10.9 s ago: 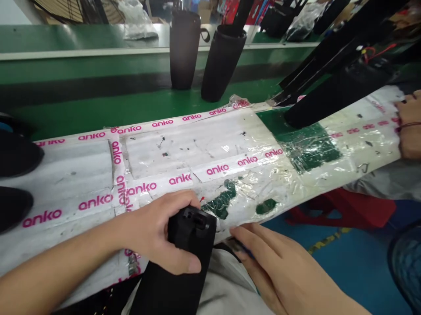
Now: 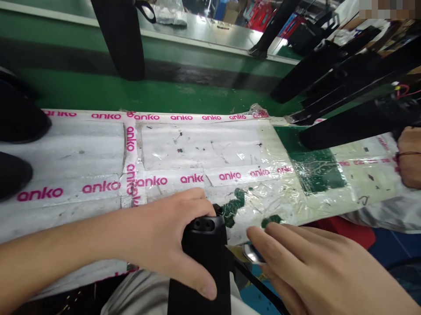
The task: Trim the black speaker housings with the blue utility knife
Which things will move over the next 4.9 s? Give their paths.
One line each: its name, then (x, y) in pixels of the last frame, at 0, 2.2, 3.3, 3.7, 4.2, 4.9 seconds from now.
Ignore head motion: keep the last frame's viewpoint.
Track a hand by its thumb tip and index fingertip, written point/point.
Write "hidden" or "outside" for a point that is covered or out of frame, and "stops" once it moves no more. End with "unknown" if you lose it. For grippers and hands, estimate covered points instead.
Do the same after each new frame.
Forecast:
black speaker housing: (203, 267) (205, 269) (201, 270) (206, 262) (206, 256) (207, 257)
blue utility knife: (255, 255) hidden (258, 259) (230, 252) (231, 256) (230, 247)
left hand: (213, 299)/(205, 244) (232, 291)/(214, 223) (212, 264)/(197, 231) (215, 264)/(202, 241) (214, 267)/(203, 242) (219, 284)/(211, 244)

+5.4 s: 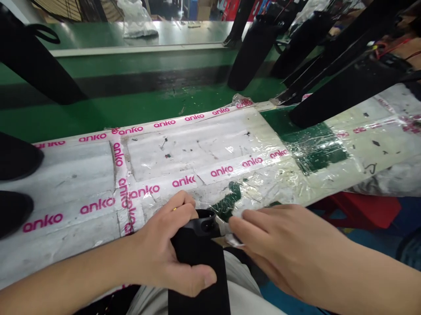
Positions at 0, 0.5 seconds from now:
left hand: (210, 273)/(194, 242) (204, 268)/(200, 214)
right hand: (246, 234)/(237, 237) (207, 275)/(215, 229)

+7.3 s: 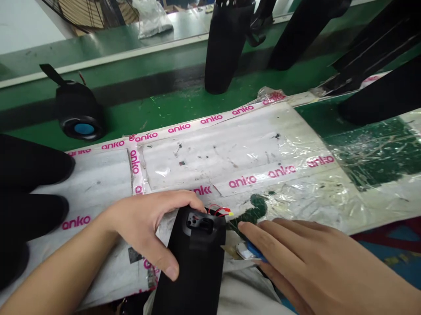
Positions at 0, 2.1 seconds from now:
left hand: (175, 294)/(199, 226) outside/(177, 228)

